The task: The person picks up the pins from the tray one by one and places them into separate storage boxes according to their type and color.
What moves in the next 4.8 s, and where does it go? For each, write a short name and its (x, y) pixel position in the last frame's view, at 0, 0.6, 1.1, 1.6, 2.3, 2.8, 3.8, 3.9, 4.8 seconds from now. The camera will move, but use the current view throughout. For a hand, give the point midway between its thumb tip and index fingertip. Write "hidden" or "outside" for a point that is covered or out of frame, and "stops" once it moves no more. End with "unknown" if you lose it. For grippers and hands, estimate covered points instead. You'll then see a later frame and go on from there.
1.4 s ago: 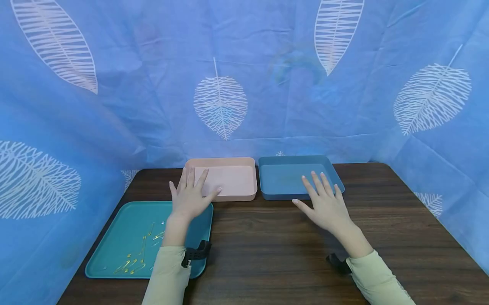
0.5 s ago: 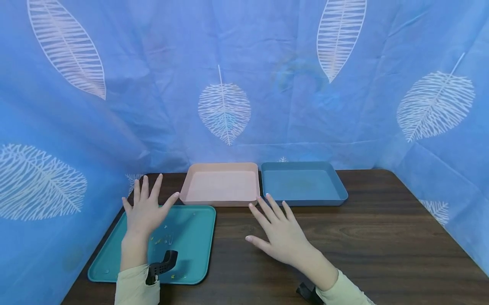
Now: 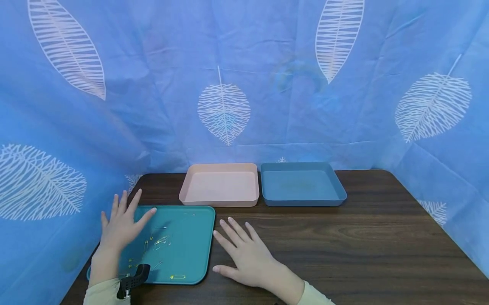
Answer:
teal tray: (154, 243) (154, 243) (158, 244) (175, 248) (215, 248) (243, 250) (264, 244) stops
left hand: (152, 199) (147, 218) (148, 224) (159, 230) (190, 241) (211, 254) unknown
right hand: (220, 248) (202, 272) (206, 272) (224, 274) (264, 266) (293, 265) (313, 262) (313, 261) (308, 239)

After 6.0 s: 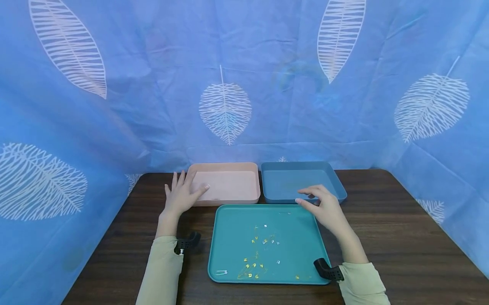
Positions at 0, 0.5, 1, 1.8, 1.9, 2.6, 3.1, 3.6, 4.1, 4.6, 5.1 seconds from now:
silver safety pin: (285, 213) (285, 213) (285, 213) (285, 217) (285, 217) (286, 217) (285, 211) (277, 200) (268, 187) (252, 180) (243, 176)
right hand: (303, 197) (296, 204) (294, 213) (298, 219) (298, 219) (299, 221) (298, 213) (290, 202) (281, 190) (264, 182) (254, 176)

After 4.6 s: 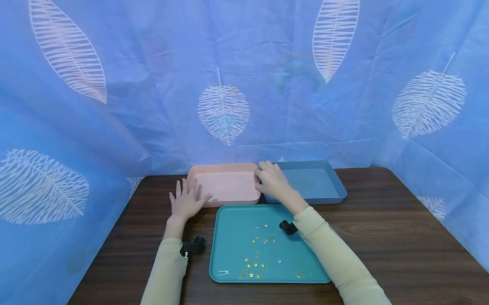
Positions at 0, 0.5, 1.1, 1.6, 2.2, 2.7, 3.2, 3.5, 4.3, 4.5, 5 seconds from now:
silver safety pin: (251, 180) (242, 177) (238, 173) (239, 172) (241, 177) stops
right hand: (263, 182) (253, 176) (249, 171) (247, 170) (252, 169) (256, 171) (260, 178) (265, 183) (269, 205) (269, 210) (270, 224)

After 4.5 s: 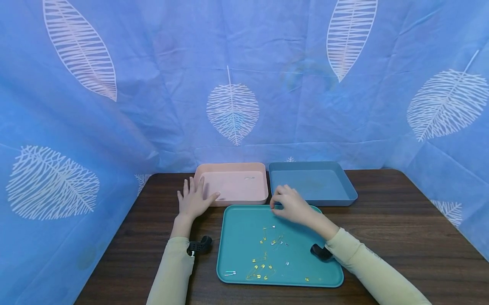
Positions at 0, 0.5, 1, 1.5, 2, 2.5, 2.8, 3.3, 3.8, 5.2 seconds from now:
silver safety pin: (269, 227) (269, 227) (268, 228) (267, 226) (266, 223) (265, 211) (263, 205) (260, 194) (256, 186) (253, 179)
right hand: (277, 211) (278, 226) (278, 228) (278, 225) (277, 220) (273, 207) (272, 200) (269, 190) (265, 183) (261, 175)

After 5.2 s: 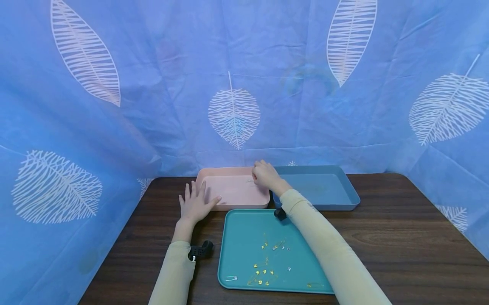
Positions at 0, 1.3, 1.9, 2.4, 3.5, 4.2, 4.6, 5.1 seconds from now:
right hand: (262, 179) (265, 182) (265, 190) (269, 199) (277, 232) (279, 248) (280, 249) (279, 241)

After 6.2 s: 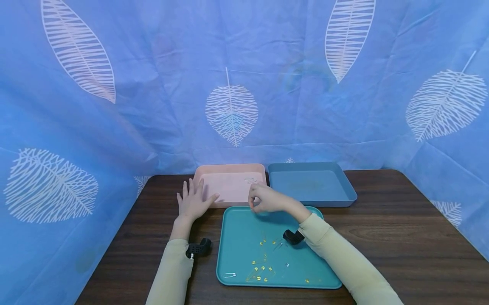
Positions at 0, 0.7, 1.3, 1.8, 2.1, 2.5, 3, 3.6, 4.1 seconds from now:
small silver safety pin: (253, 211) (244, 193) (239, 185) (239, 182) stops
right hand: (259, 210) (250, 190) (245, 183) (245, 180) (245, 180) (245, 180) (247, 179) (250, 181) (259, 184)

